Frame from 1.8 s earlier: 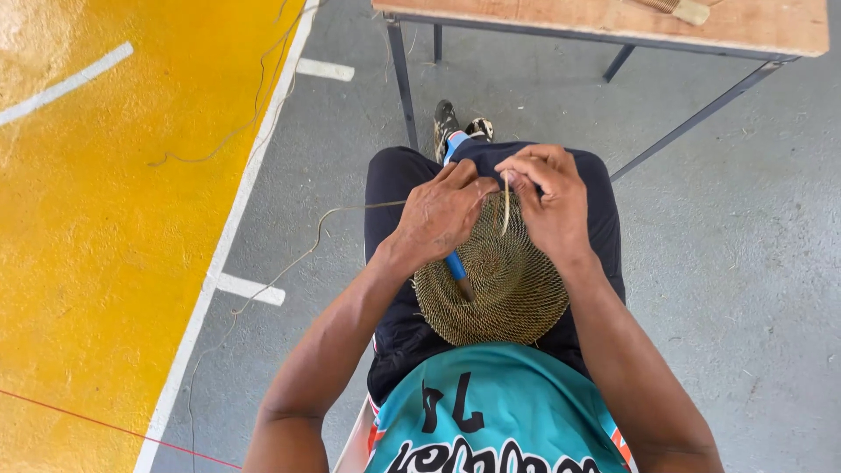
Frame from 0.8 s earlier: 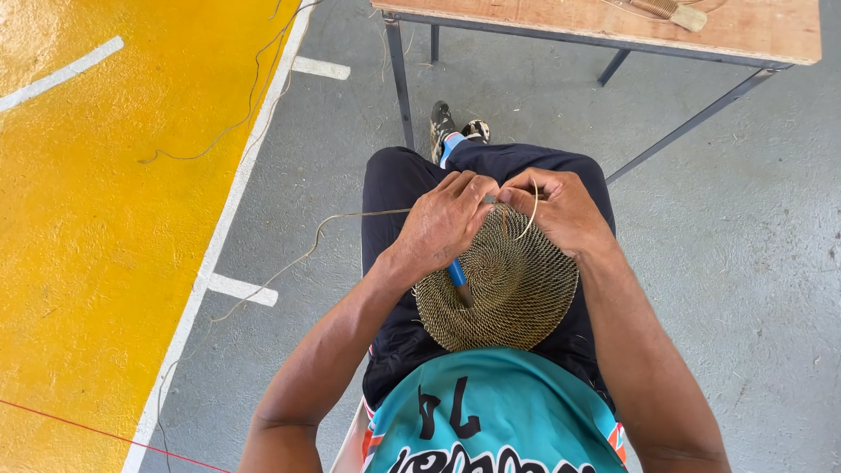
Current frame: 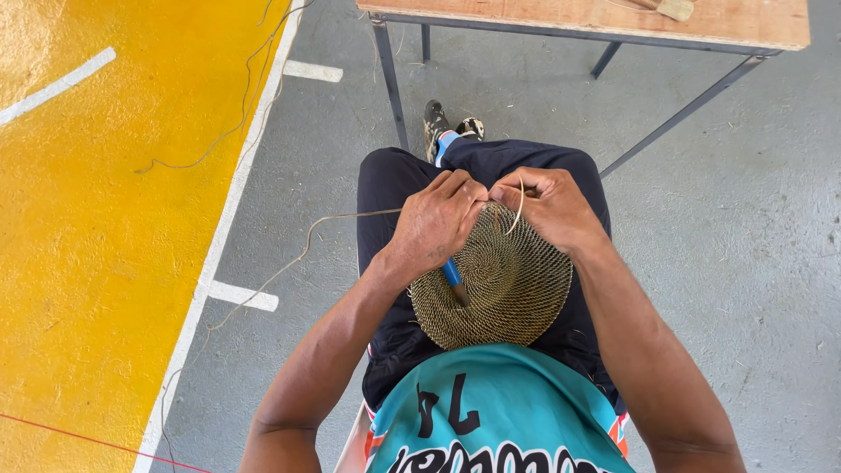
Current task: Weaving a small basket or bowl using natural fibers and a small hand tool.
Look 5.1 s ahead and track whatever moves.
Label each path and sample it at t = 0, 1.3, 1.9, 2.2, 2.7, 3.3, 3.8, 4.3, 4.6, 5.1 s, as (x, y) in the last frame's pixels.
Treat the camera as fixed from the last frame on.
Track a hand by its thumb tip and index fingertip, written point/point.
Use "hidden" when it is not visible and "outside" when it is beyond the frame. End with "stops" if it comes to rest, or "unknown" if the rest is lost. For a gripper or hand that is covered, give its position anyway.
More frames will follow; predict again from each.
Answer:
short pale weaving strip: (522, 194) (502, 153) (492, 159) (484, 219) (483, 227) (521, 181) (524, 187) (515, 184) (514, 186) (484, 162)
left hand: (483, 204)/(477, 200) (478, 200)/(495, 181) (481, 194)/(492, 173) (478, 196)/(493, 180) (465, 194)/(474, 172) (472, 204)/(482, 169) (475, 204)/(484, 172) (476, 201)/(486, 169) (475, 205)/(486, 172) (466, 195)/(473, 170)
right hand: (497, 197)/(494, 197) (494, 178)/(499, 175) (496, 213)/(487, 212) (469, 259)/(462, 250) (519, 198)/(516, 192) (495, 177)/(495, 174) (494, 188)/(494, 185) (490, 189)/(489, 195) (491, 189)/(488, 193) (483, 215)/(483, 207)

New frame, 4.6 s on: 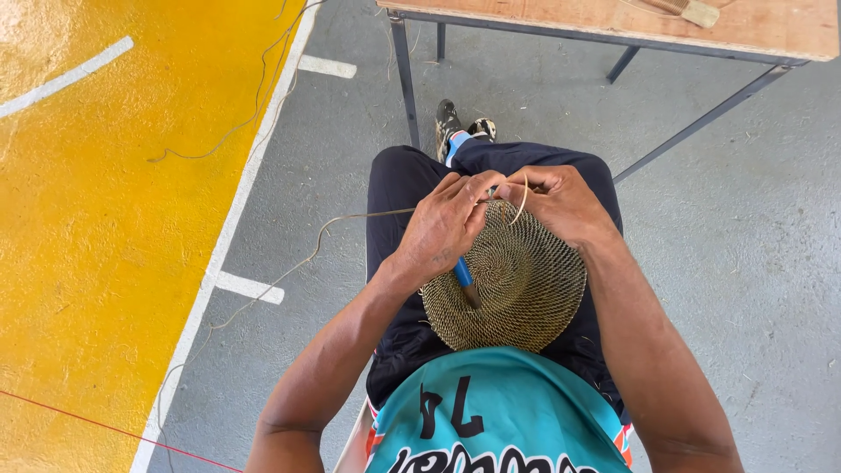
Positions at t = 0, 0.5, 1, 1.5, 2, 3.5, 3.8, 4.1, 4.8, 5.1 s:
short pale weaving strip: (526, 188) (496, 163) (518, 146) (515, 182) (532, 190) (522, 191) (498, 252) (560, 193) (548, 178) (547, 180)
long thin fiber strand: (315, 251) (322, 245) (326, 248) (320, 234) (310, 254) (324, 245) (324, 246) (323, 250) (330, 243) (329, 244)
left hand: (486, 206)/(499, 173) (477, 195)/(485, 170) (477, 196)/(485, 171) (484, 193)/(495, 171) (502, 225)/(478, 217) (497, 203)/(492, 194) stops
right hand: (502, 190)/(499, 194) (493, 216)/(494, 208) (492, 199)/(499, 194) (537, 198)/(543, 182) (530, 201)/(534, 196) (503, 230)/(499, 221) (502, 281)/(488, 271) (561, 194)/(577, 165) (534, 167)/(536, 164) (532, 170)/(534, 168)

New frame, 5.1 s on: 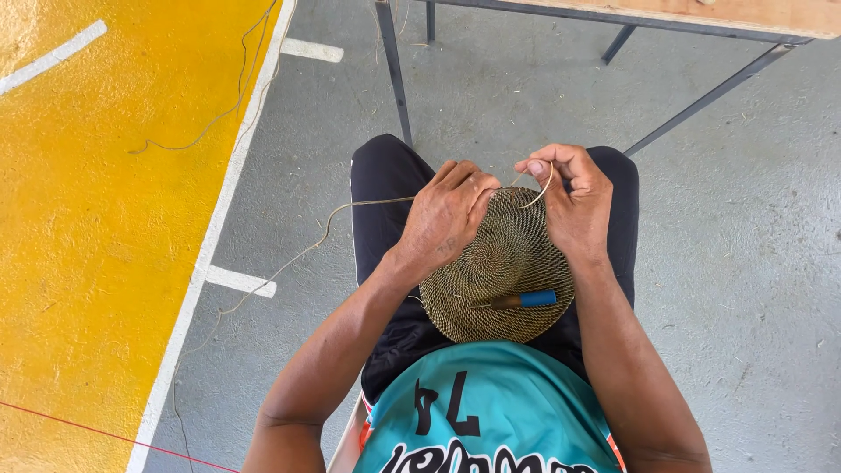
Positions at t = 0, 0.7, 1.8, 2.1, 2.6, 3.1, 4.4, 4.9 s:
short pale weaving strip: (549, 169) (529, 177) (505, 179) (529, 173) (522, 177) (518, 178) (515, 174) (513, 183)
long thin fiber strand: (325, 236) (333, 237) (329, 241) (326, 239) (329, 240) (331, 239) (324, 254) (325, 255)
left hand: (493, 193)/(493, 186) (485, 191)/(490, 186) (485, 197)/(485, 186) (486, 195)/(485, 183) (488, 195)/(486, 184) (480, 193)/(497, 176) (477, 196)/(472, 188) (478, 197)/(472, 192)
right hand: (534, 159)/(536, 157) (509, 200)/(505, 190) (515, 170)/(513, 161) (516, 166)/(516, 164) (508, 176)/(503, 178) (519, 205)/(515, 187) (503, 165)/(503, 159) (496, 178)/(495, 177)

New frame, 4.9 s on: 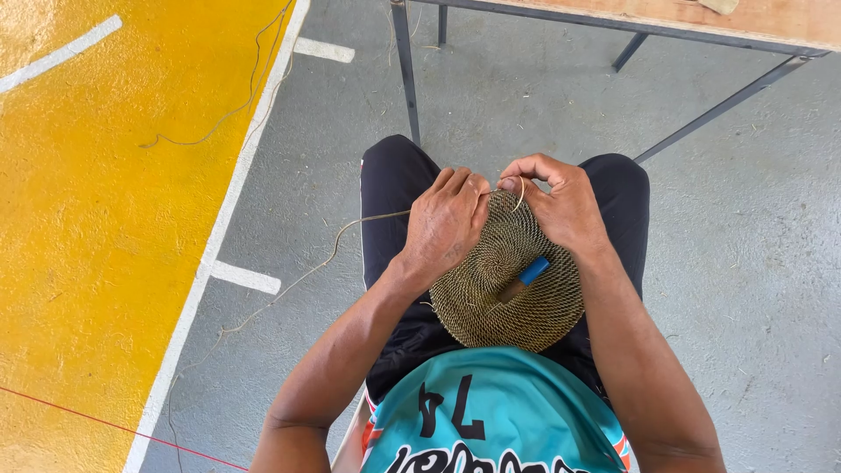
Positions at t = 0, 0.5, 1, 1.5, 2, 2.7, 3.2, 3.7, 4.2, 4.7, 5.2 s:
short pale weaving strip: (522, 185) (522, 181) (514, 179) (506, 187) (501, 208) (530, 217) (524, 214) (553, 224) (557, 170) (552, 179) (545, 184)
long thin fiber strand: (332, 255) (332, 258) (335, 254) (334, 252) (332, 240) (339, 234) (341, 236) (343, 241) (346, 244) (344, 246) (345, 251)
left hand: (486, 199)/(480, 193) (488, 199)/(484, 192) (485, 195)/(482, 189) (489, 193)/(479, 192) (489, 186)/(477, 179) (514, 206)/(482, 193) (522, 204)/(493, 189) (496, 197)/(508, 182) (498, 194)/(494, 185) (496, 200)/(491, 190) (496, 202)/(489, 191)
right hand: (504, 179)/(503, 179) (506, 175)/(503, 185) (522, 190)/(529, 166) (511, 226)/(501, 221) (512, 254)/(523, 223) (546, 211)/(550, 202) (543, 205)/(547, 197) (536, 198)/(540, 186) (572, 151)/(603, 120) (547, 167)/(550, 160) (531, 178)/(527, 178)

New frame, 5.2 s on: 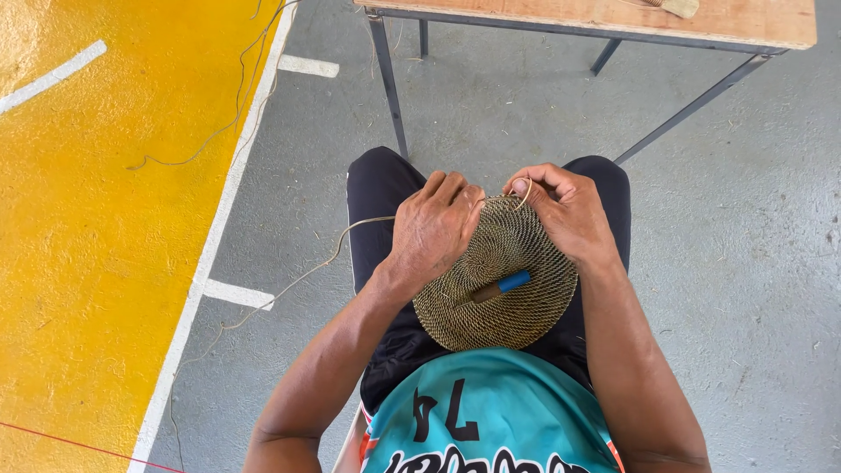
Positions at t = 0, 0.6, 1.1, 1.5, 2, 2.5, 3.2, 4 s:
short pale weaving strip: (528, 187) (523, 189) (516, 197) (516, 201) (519, 179) (495, 213) (511, 194) (516, 193)
long thin fiber strand: (334, 258) (336, 269) (333, 254) (323, 226) (331, 243) (328, 252) (333, 259) (333, 260)
left hand: (481, 206)/(474, 195) (479, 211)/(472, 201) (479, 205)/(470, 203) (472, 189)/(471, 197) (487, 199)/(483, 192) (487, 197)/(471, 195) (485, 205)/(477, 197) (488, 208)/(479, 196)
right hand: (514, 181)/(511, 181) (509, 187)/(505, 188) (516, 202)/(509, 190) (518, 209)/(505, 198) (499, 206)/(506, 200) (499, 246)/(493, 244) (511, 184)/(502, 175) (501, 190)/(497, 191)

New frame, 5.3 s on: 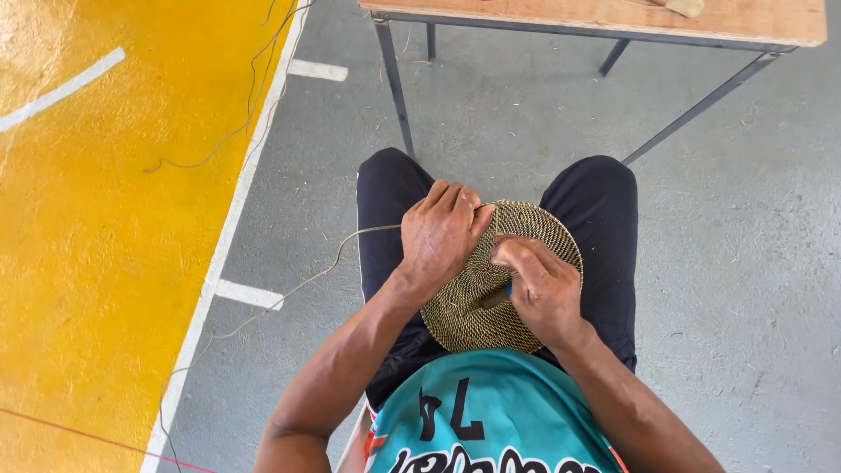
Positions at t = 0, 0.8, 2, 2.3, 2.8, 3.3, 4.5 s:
short pale weaving strip: (497, 226) (509, 196) (498, 204) (497, 217) (508, 229) (501, 222) (509, 192)
long thin fiber strand: (334, 264) (334, 268) (338, 260) (341, 258) (343, 248) (334, 266) (342, 277)
right hand: (515, 258)/(500, 253) (502, 190)/(501, 184) (493, 215)/(495, 211) (509, 247)/(498, 244) (517, 214)/(521, 205) (502, 226)/(512, 202) (505, 190)/(500, 184)

